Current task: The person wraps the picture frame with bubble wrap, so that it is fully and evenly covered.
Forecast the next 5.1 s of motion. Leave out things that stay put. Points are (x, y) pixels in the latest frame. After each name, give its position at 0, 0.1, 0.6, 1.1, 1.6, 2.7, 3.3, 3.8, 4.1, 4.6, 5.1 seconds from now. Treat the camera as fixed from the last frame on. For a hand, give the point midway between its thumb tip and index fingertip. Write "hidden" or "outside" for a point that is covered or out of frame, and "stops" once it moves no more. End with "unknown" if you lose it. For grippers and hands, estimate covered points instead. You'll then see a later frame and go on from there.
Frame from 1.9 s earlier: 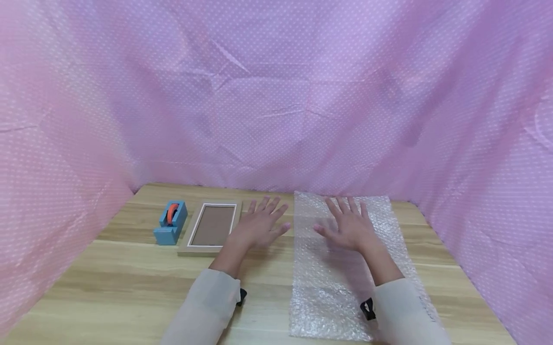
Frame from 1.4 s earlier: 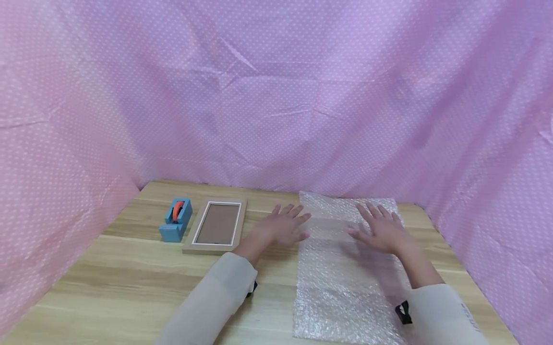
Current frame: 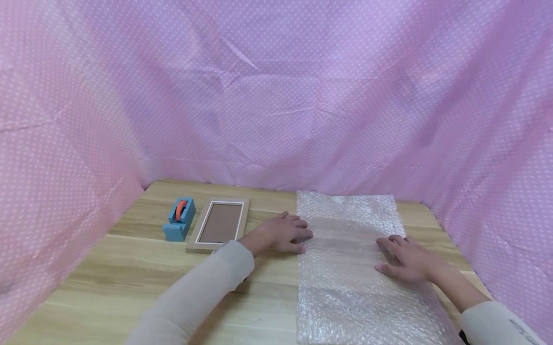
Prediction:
clear bubble wrap sheet: (357, 256) (356, 255) (345, 253) (339, 253) (333, 253) (330, 254) stops
left hand: (308, 245) (307, 246) (298, 250) (294, 264) (291, 274) (283, 261) (279, 263) (279, 264) (280, 264) (273, 242) (244, 202)
right hand: (378, 255) (377, 255) (365, 250) (358, 248) (352, 246) (353, 245) (362, 248) (390, 256) (398, 259) stops

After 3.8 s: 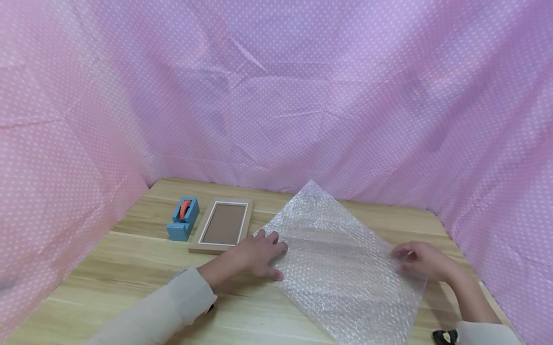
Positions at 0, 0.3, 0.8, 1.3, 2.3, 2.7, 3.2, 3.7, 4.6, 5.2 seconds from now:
wooden picture frame: (224, 225) (224, 225) (224, 225) (224, 225) (226, 226) (226, 222) (224, 219) (223, 221) (247, 224) (301, 241)
left hand: (283, 268) (283, 268) (277, 246) (248, 204) (237, 202) (236, 197) (236, 190) (236, 187) (257, 184) (312, 201)

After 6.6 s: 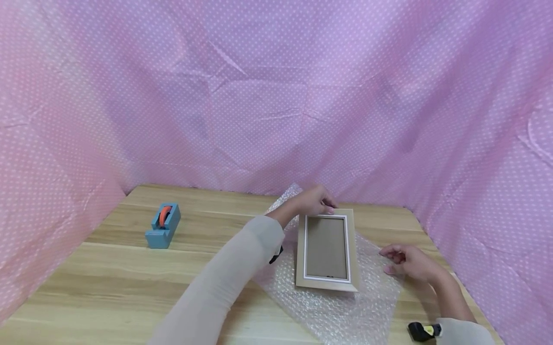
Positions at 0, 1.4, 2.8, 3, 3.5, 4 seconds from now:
wooden picture frame: (327, 247) (325, 263) stops
left hand: (336, 212) (311, 237) (304, 248) (304, 248) (303, 250) (299, 251)

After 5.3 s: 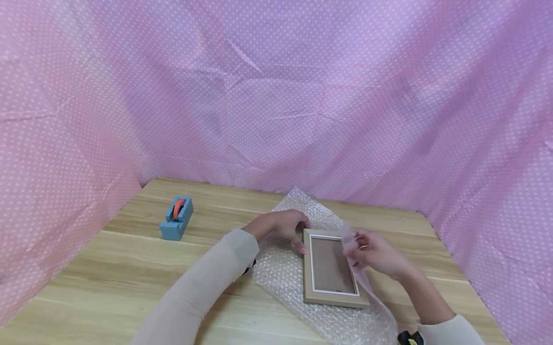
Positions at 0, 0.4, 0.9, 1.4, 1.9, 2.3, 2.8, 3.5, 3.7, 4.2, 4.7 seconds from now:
left hand: (306, 245) (306, 246) (314, 246) (316, 251) (317, 250) (316, 248) (312, 247) (304, 249) (304, 250) (299, 240) (259, 232)
right hand: (345, 251) (325, 264) (322, 272) (335, 287) (357, 309) (355, 304) (352, 299) (346, 299) (344, 299) (347, 302) (347, 303)

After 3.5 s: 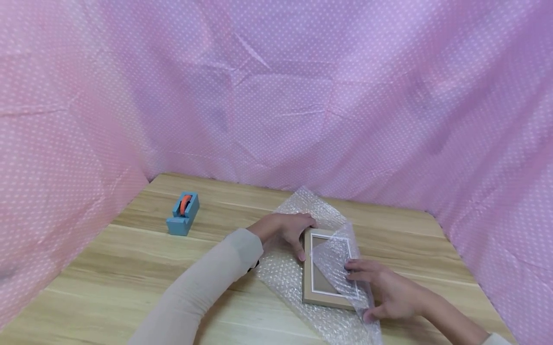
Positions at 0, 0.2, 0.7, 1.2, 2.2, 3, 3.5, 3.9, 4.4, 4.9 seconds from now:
clear bubble wrap sheet: (296, 269) (296, 270) (298, 271) (297, 270) (299, 268) (325, 269) (330, 275) (331, 276) (333, 271) (331, 268)
left hand: (310, 249) (310, 249) (306, 240) (265, 231) (251, 246) (328, 235) (342, 260) (339, 268) (322, 245) (313, 248)

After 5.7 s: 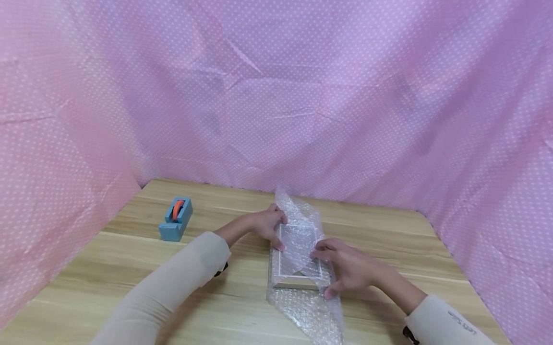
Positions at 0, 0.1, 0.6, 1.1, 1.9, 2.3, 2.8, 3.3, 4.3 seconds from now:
left hand: (283, 239) (281, 239) (281, 239) (281, 239) (283, 239) (282, 240) (284, 239) (287, 240) (271, 205)
right hand: (317, 277) (315, 276) (322, 266) (320, 268) (320, 265) (317, 264) (311, 261) stops

